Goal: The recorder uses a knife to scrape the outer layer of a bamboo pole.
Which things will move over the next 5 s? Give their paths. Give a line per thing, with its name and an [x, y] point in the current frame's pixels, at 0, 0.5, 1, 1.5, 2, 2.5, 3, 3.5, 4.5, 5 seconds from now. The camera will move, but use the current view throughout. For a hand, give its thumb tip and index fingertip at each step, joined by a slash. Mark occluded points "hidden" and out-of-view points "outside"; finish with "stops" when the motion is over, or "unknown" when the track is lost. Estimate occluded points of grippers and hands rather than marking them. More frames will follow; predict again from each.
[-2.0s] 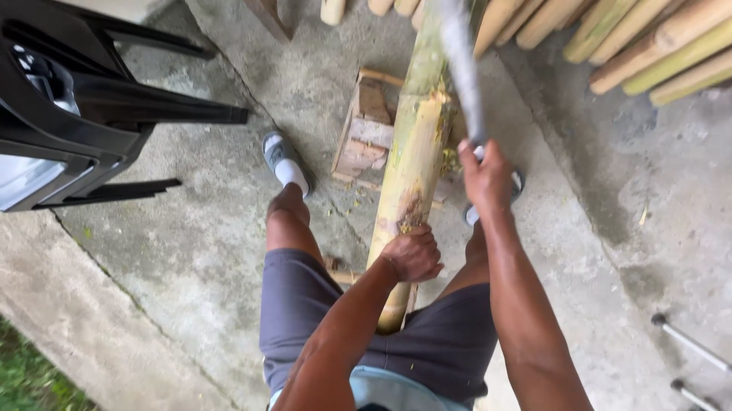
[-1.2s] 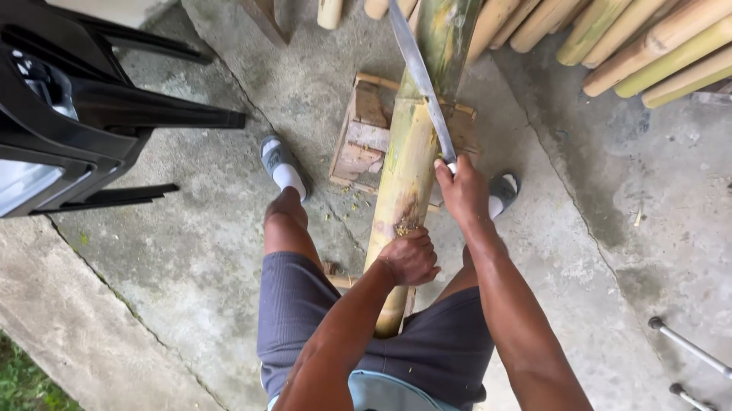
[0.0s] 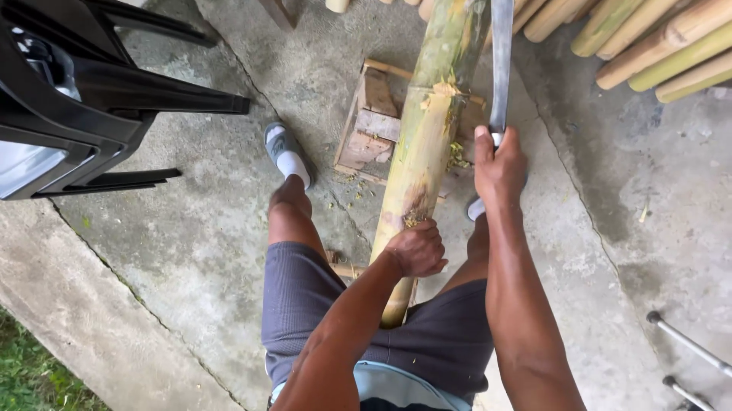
long steel knife with black handle: [500, 74] [461, 76] [459, 91] [491, 74] [437, 94] [456, 78] [461, 65] [423, 68] [436, 86] [445, 50]
thick green partly scraped bamboo pole: [427, 137] [426, 134] [422, 138] [426, 137] [422, 141] [427, 141] [425, 142] [424, 117] stops
left hand: [446, 268]/[427, 258] [446, 270]/[430, 260] [446, 267]/[428, 256] [446, 271]/[428, 262] [446, 271]/[427, 261] [445, 270]/[427, 261] [448, 270]/[428, 261] [455, 104]/[442, 101] [411, 68]/[378, 69] [416, 47]/[380, 49]
right hand: [480, 129]/[492, 139] [463, 141]/[478, 149] [455, 150]/[469, 153] [477, 140]/[489, 151] [446, 163]/[462, 165] [452, 150]/[465, 158] [468, 128]/[479, 140] [480, 114]/[478, 99] [460, 103]/[485, 121] [467, 62]/[493, 83]

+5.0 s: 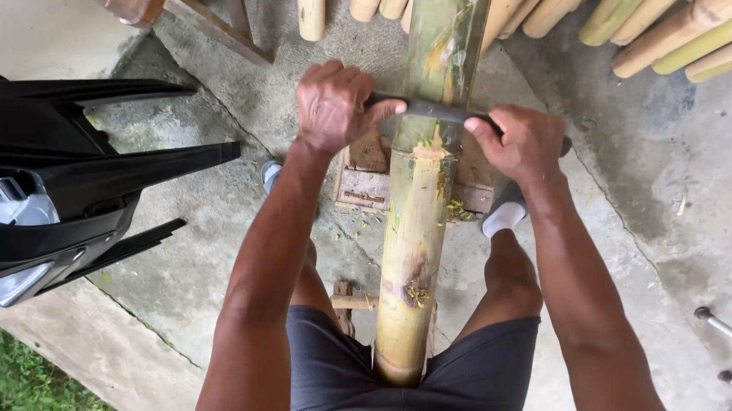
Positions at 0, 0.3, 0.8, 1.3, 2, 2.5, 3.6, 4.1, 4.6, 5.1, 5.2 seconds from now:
long steel knife with black handle: [435, 111] [436, 125] [435, 130] [435, 150] [438, 124] [439, 180] [446, 135] [436, 150] [442, 134] [440, 176] [442, 142]
left hand: [399, 118]/[359, 117] [407, 117]/[360, 115] [405, 135]/[364, 129] [401, 150]/[361, 146] [410, 125]/[365, 123] [411, 164]/[371, 156] [429, 116]/[400, 86] [422, 136]/[387, 105] [422, 123]/[380, 103] [411, 178]/[377, 169] [414, 142]/[372, 139]
right hand: [463, 122]/[496, 135] [463, 139]/[496, 152] [470, 146]/[495, 162] [464, 159]/[497, 171] [470, 138]/[503, 154] [469, 180]/[495, 197] [472, 158]/[484, 177] [459, 173]/[475, 190] [464, 159]/[486, 182] [468, 186]/[495, 198] [469, 152]/[499, 166]

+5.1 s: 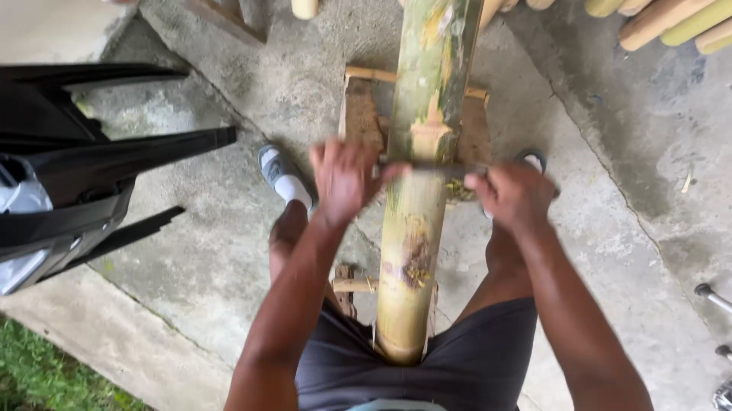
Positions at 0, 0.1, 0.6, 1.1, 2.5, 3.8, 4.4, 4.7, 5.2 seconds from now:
long steel knife with black handle: [437, 169] [439, 134] [438, 185] [441, 209] [442, 71] [426, 136] [434, 114] [435, 119] [437, 121]
left hand: [407, 172]/[373, 162] [410, 134]/[367, 132] [414, 183]/[375, 180] [422, 213]/[384, 207] [402, 85]/[364, 80] [392, 139]/[353, 132] [400, 114]/[361, 106] [402, 119]/[361, 110] [401, 125]/[361, 118]
right hand: [466, 178]/[493, 190] [466, 144]/[497, 157] [468, 192]/[498, 203] [472, 218]/[497, 228] [485, 93]/[515, 113] [457, 145]/[500, 159] [463, 125]/[499, 138] [463, 130]/[495, 137] [465, 130]/[505, 143]

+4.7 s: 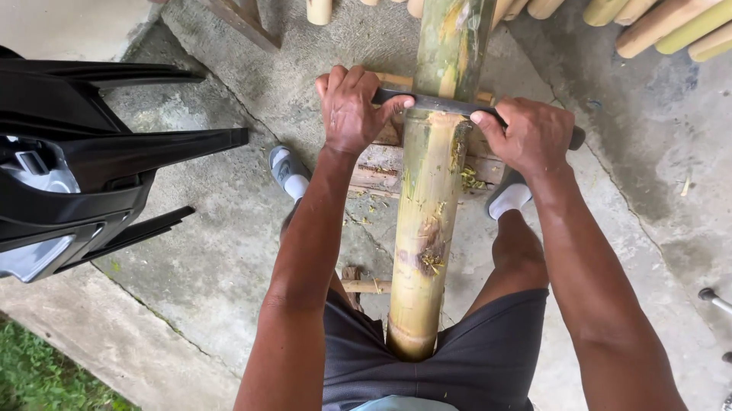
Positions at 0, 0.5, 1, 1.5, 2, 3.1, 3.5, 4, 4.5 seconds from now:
long steel knife with black handle: [446, 105] [448, 107] [444, 169] [439, 240] [443, 246] [470, 107] [466, 109] [463, 122] [462, 141]
left hand: [416, 103]/[375, 96] [414, 109]/[375, 105] [412, 170]/[373, 165] [415, 242]/[385, 231] [418, 249]/[384, 237] [430, 107]/[394, 97] [428, 115]/[390, 111] [420, 117]/[387, 112] [422, 132]/[390, 123]
right hand: [473, 116]/[502, 123] [474, 116]/[512, 129] [471, 178]/[503, 190] [466, 248]/[482, 248] [467, 255]/[487, 254] [501, 120]/[538, 130] [498, 128]/[536, 140] [492, 130]/[530, 143] [487, 147]/[523, 162]

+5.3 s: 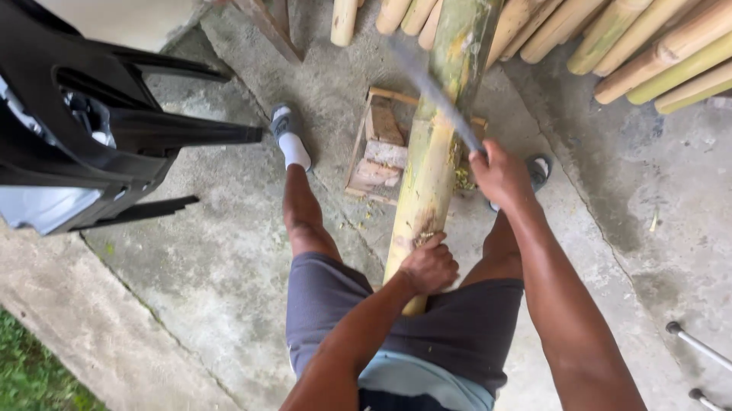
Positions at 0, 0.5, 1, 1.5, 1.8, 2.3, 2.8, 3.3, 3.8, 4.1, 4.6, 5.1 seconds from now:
long steel knife with black handle: [444, 105] [431, 119] [428, 106] [443, 84] [420, 106] [438, 82] [427, 99] [439, 101] [429, 105] [426, 105] [427, 115] [438, 104]
right hand: [470, 155]/[480, 153] [464, 156]/[470, 161] [466, 136]/[476, 140] [464, 126]/[473, 133] [457, 141]/[466, 143] [453, 146]/[463, 150] [460, 144]/[472, 145] [467, 131]/[477, 140] [462, 142]/[475, 144] [447, 144]/[459, 149] [457, 155]/[465, 160] [462, 152]/[470, 160]

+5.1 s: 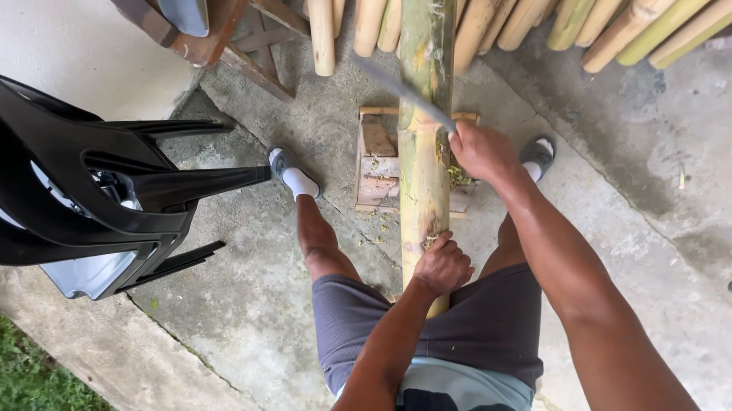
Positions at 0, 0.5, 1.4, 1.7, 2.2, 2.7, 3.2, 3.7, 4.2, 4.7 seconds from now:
long steel knife with black handle: [417, 100] [408, 113] [402, 144] [401, 149] [418, 107] [430, 115] [440, 93] [421, 72] [404, 108] [410, 107]
thick green partly scraped bamboo pole: [424, 158] [426, 155] [427, 155] [428, 154] [420, 151] [426, 139] [431, 137] [430, 155] stops
left hand: [472, 271]/[457, 268] [473, 272]/[458, 267] [472, 269]/[457, 266] [471, 269]/[458, 265] [426, 216]/[398, 210] [438, 210]/[401, 202] [455, 219]/[404, 202] [450, 237]/[400, 217] [454, 238]/[404, 218] [470, 268]/[455, 263]
right hand: [450, 141]/[460, 147] [445, 146]/[449, 138] [441, 154]/[448, 157] [439, 167]/[448, 167] [424, 170]/[448, 164] [436, 173]/[452, 174] [465, 138]/[474, 144] [458, 107]/[471, 119] [451, 123]/[462, 132] [457, 128]/[469, 139]

